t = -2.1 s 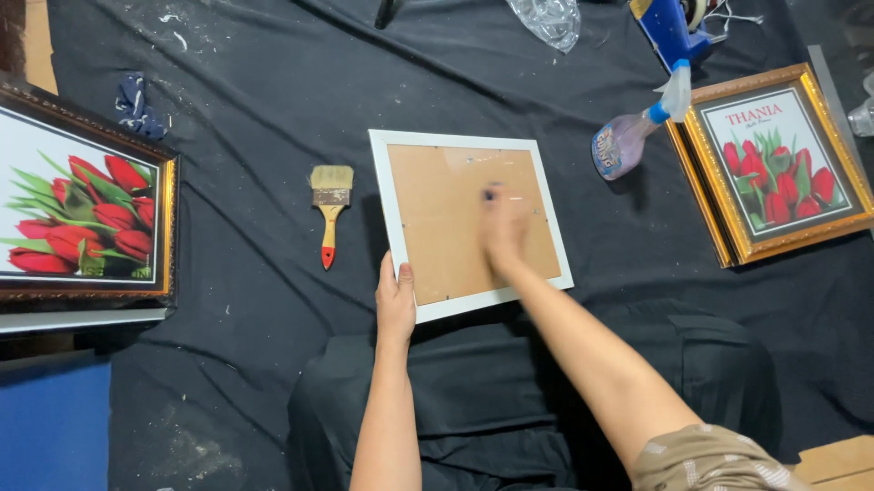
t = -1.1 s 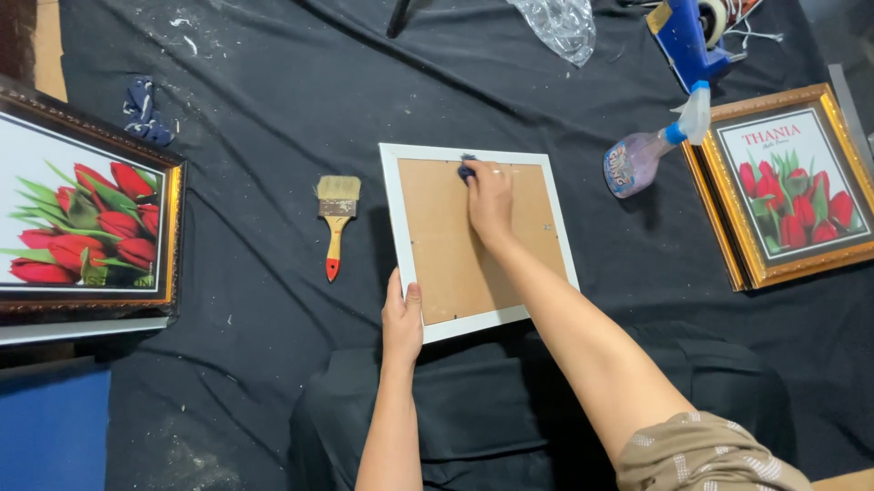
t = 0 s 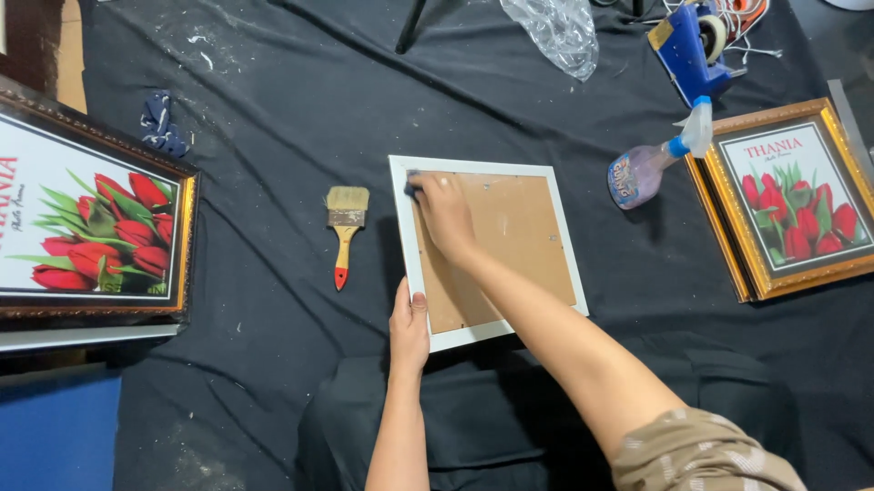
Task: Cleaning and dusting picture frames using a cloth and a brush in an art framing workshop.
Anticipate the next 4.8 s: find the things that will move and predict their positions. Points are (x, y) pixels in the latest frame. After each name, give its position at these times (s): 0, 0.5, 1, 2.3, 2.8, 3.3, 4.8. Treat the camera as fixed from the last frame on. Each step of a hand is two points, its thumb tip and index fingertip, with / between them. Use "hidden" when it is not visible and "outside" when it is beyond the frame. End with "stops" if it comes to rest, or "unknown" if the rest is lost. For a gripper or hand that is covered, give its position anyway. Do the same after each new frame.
navy checked cloth: (414, 184) (465, 175) (528, 175) (560, 283) (526, 173) (530, 286) (473, 181)
right hand: (418, 194)/(411, 182) (466, 189)/(458, 180) (527, 184)/(523, 176) (560, 291)/(562, 283) (526, 185)/(525, 169) (537, 306)/(528, 292) (481, 197)/(467, 184)

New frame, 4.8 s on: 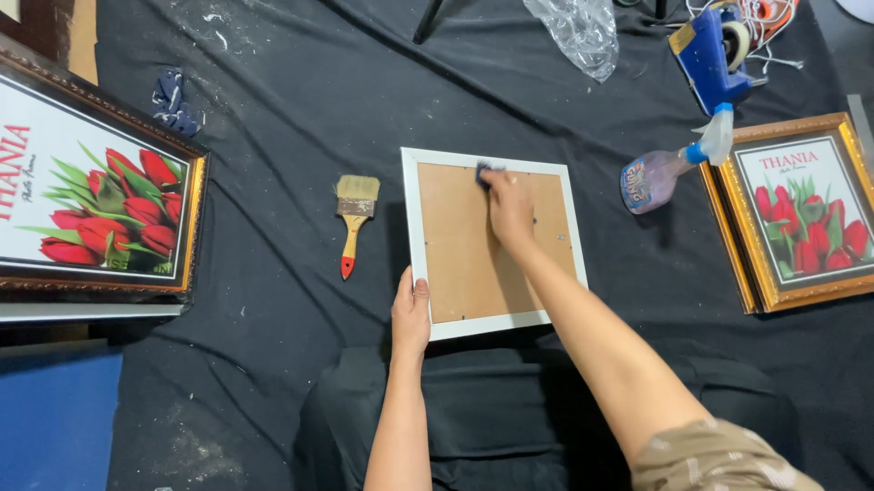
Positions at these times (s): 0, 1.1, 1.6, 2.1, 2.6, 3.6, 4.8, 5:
navy checked cloth: (486, 173) (450, 297) (429, 191) (421, 180) (471, 167) (481, 184) (536, 233) (569, 237)
right hand: (493, 191)/(480, 176) (458, 315)/(444, 310) (435, 206)/(429, 197) (431, 191)/(424, 182) (476, 184)/(462, 173) (484, 202)/(477, 187) (538, 255)/(529, 239) (573, 258)/(566, 237)

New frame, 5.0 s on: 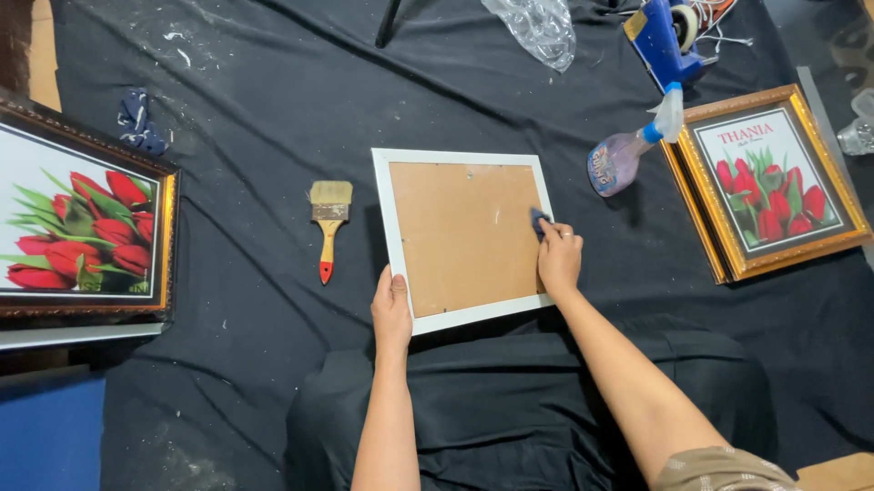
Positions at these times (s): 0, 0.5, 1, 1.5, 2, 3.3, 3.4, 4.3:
navy checked cloth: (541, 222) (413, 256) (505, 249) (512, 256) (416, 303) (521, 282) (516, 319) (422, 275)
right hand: (547, 243)/(538, 223) (425, 278)/(405, 262) (505, 270)/(498, 251) (521, 271)/(508, 257) (433, 316)/(415, 314) (467, 274)/(458, 264) (518, 254)/(512, 247) (435, 293)/(421, 268)

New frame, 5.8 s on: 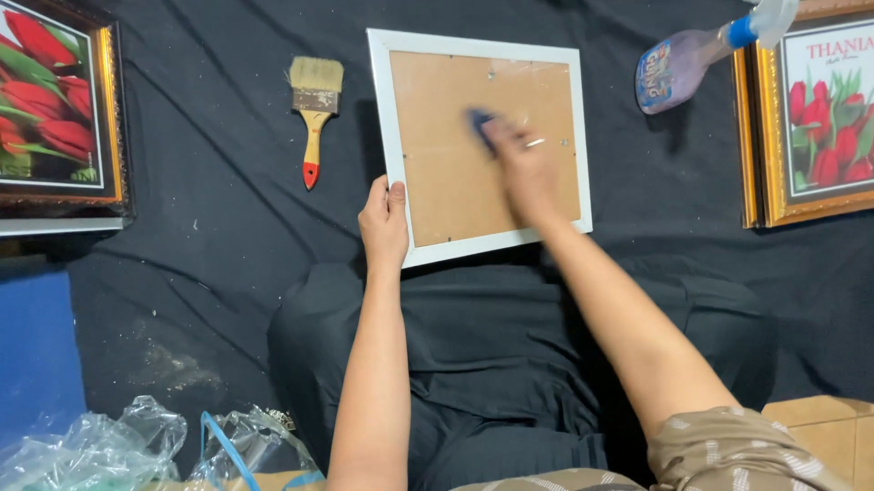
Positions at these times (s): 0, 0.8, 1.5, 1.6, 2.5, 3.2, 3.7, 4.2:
silver picture frame with tulip print: (483, 145) (487, 146) (497, 148) (499, 148) (486, 160) (507, 178) (545, 225) (544, 188)
navy checked cloth: (483, 128) (541, 91) (403, 154) (396, 112) (433, 224) (539, 220) (572, 211) (447, 188)
left hand: (397, 181)/(401, 178) (405, 181)/(407, 178) (401, 180)/(408, 180) (408, 179)/(412, 178) (396, 195)/(389, 167) (376, 189)/(391, 176) (337, 210)/(394, 202) (380, 187)/(391, 213)
right hand: (492, 134)/(496, 128) (540, 97)/(545, 97) (413, 178)/(397, 151) (407, 138)/(383, 110) (448, 243)/(428, 224) (545, 233)/(538, 226) (557, 242)/(567, 225) (437, 236)/(435, 199)

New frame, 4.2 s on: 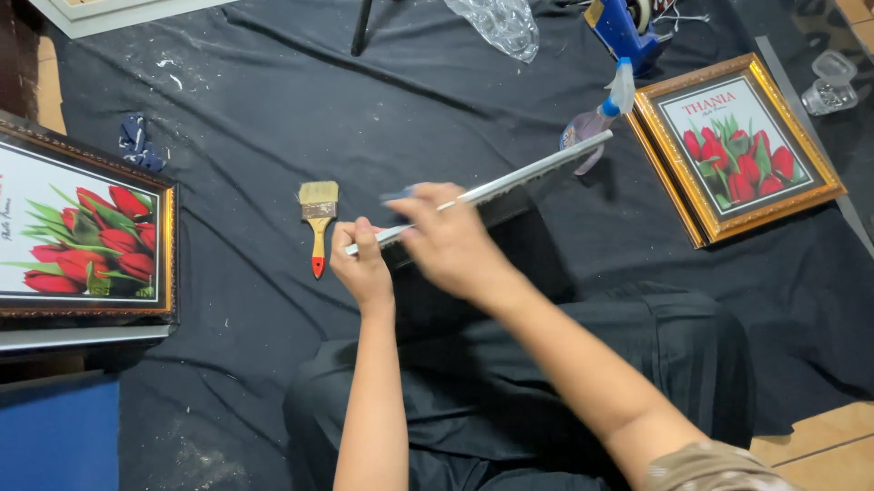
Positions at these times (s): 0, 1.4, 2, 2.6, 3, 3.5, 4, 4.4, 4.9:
silver picture frame with tulip print: (478, 199) (442, 183) (443, 215) (445, 222) (446, 215) stops
navy checked cloth: (402, 198) (545, 138) (522, 161) (486, 192) (389, 254) (375, 261) (379, 141) (499, 147) (504, 159)
left hand: (361, 217)/(375, 242) (378, 225)/(356, 230) (386, 234)/(387, 253) (380, 235)/(386, 240) (348, 231)/(377, 218) (332, 247)/(379, 222) (387, 240)/(373, 221) stops
right hand: (403, 234)/(395, 207) (548, 123)/(570, 113) (527, 173)/(530, 163) (495, 215)/(487, 196) (400, 276)/(385, 253) (399, 294)/(379, 269) (381, 162)/(375, 136) (488, 159)/(484, 142) (492, 182)/(485, 168)

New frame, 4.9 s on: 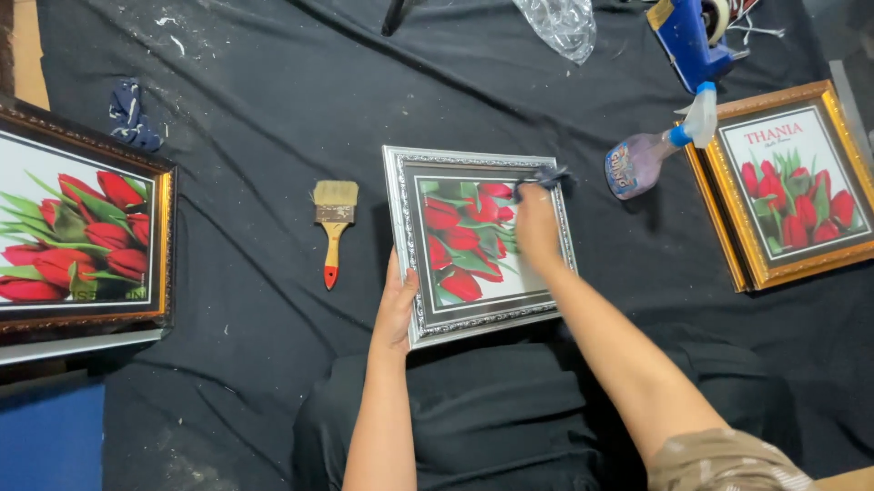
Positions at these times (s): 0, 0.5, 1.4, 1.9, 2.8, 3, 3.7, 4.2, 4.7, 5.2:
navy checked cloth: (542, 180) (532, 227) (503, 266) (490, 267) (493, 283) (482, 285) (500, 283) (513, 265) (502, 187) (486, 250)
left hand: (409, 265)/(395, 238) (408, 265)/(394, 238) (453, 272)/(438, 238) (422, 255)/(433, 257) (422, 318)/(440, 316) (428, 303)/(441, 294) (446, 295)/(440, 289) (461, 267)/(455, 265) (469, 234)/(471, 230) (436, 273)/(435, 259)
right hand: (525, 203)/(519, 187) (557, 207)/(543, 194) (547, 225)/(507, 224) (551, 252)/(546, 242) (543, 317)/(532, 313) (487, 295)/(488, 292) (454, 296)/(459, 283) (540, 211)/(548, 205) (597, 215)/(604, 207) (521, 216)/(525, 202)

